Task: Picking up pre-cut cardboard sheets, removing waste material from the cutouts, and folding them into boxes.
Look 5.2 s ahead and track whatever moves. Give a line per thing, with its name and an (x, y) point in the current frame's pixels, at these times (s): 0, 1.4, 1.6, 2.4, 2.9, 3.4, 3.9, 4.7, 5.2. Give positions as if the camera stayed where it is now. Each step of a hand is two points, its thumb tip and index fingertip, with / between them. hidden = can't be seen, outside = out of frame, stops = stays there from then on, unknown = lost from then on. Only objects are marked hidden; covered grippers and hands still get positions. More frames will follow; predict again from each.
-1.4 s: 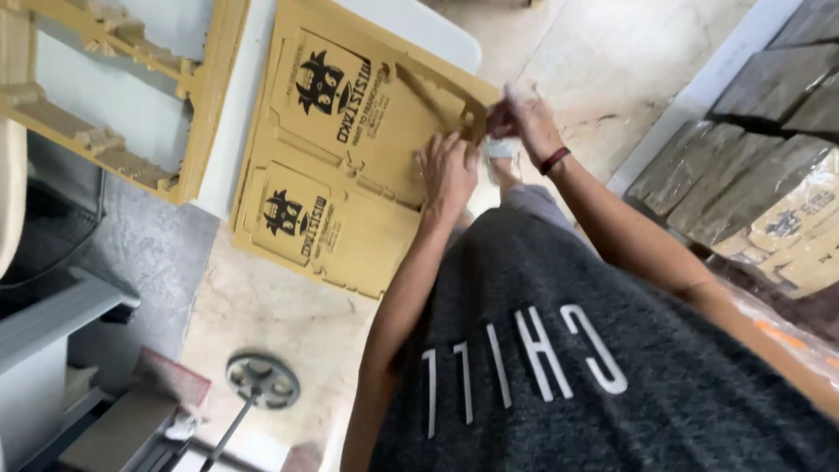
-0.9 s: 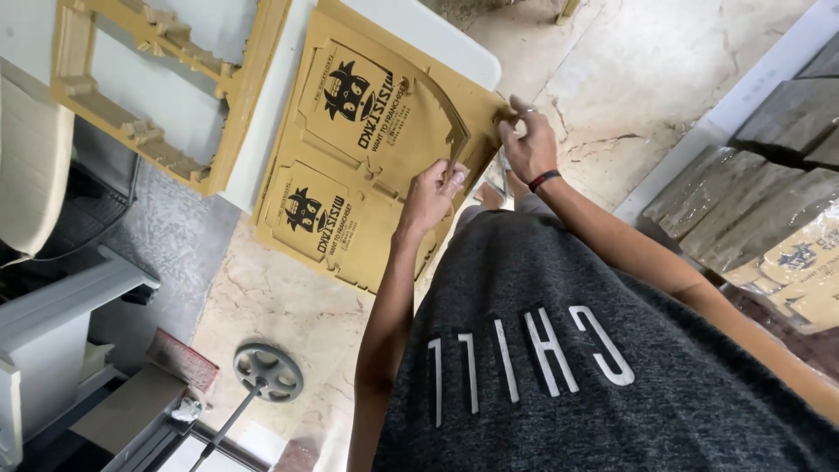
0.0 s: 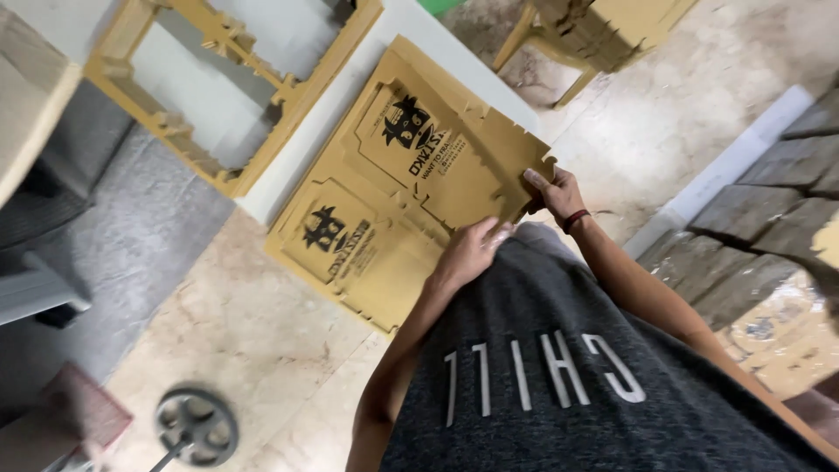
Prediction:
large printed cardboard box blank: (452, 155) outside outside (623, 15) stops
cardboard waste frame: (400, 203) (400, 203) (400, 203) (400, 203) (428, 245) (425, 238) (420, 231) (409, 224) (392, 225)
right hand: (525, 172)/(527, 179) outside outside (465, 264)/(470, 271) (454, 284)/(455, 288) (451, 273)/(463, 280) (450, 267)/(455, 284) (443, 271)/(449, 293) (445, 275)/(460, 295)

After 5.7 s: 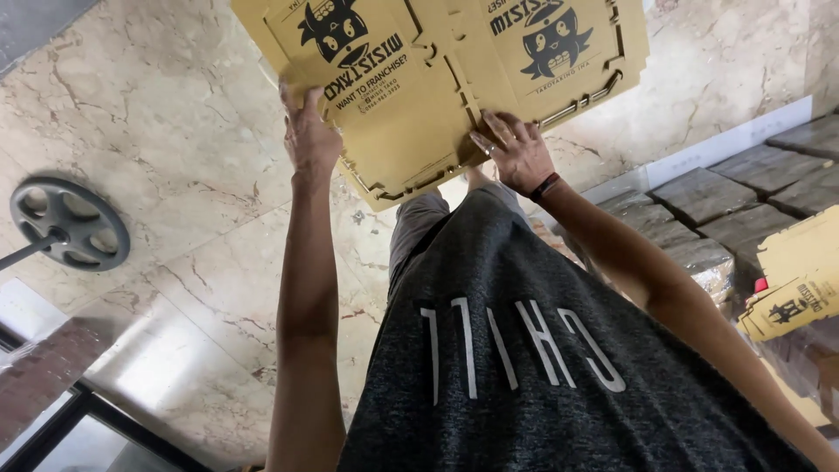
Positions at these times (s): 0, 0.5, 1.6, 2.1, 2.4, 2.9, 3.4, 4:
cardboard waste frame: (439, 55) (438, 48) (442, 51) (442, 48) (446, 52) (451, 40) (447, 49) (468, 38)
left hand: (326, 127)/(326, 93) (317, 125)/(324, 96) (313, 124)/(320, 96) (324, 125)/(323, 103) (333, 128)/(323, 99) (321, 129)/(324, 95) (327, 121)/(324, 101) (326, 126)/(345, 112)
right hand: (496, 148)/(469, 133) (514, 141)/(494, 131) (682, 40)/(668, 48) outside outside outside outside outside

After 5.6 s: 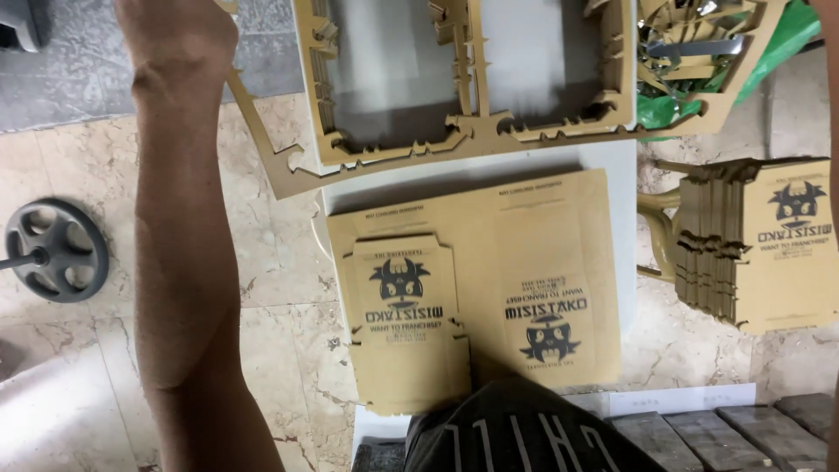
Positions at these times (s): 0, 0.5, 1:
cardboard waste frame: (478, 33) (468, 52) (466, 145)
left hand: (188, 23)/outside (310, 52)/(319, 20) (336, 207)/(293, 167)

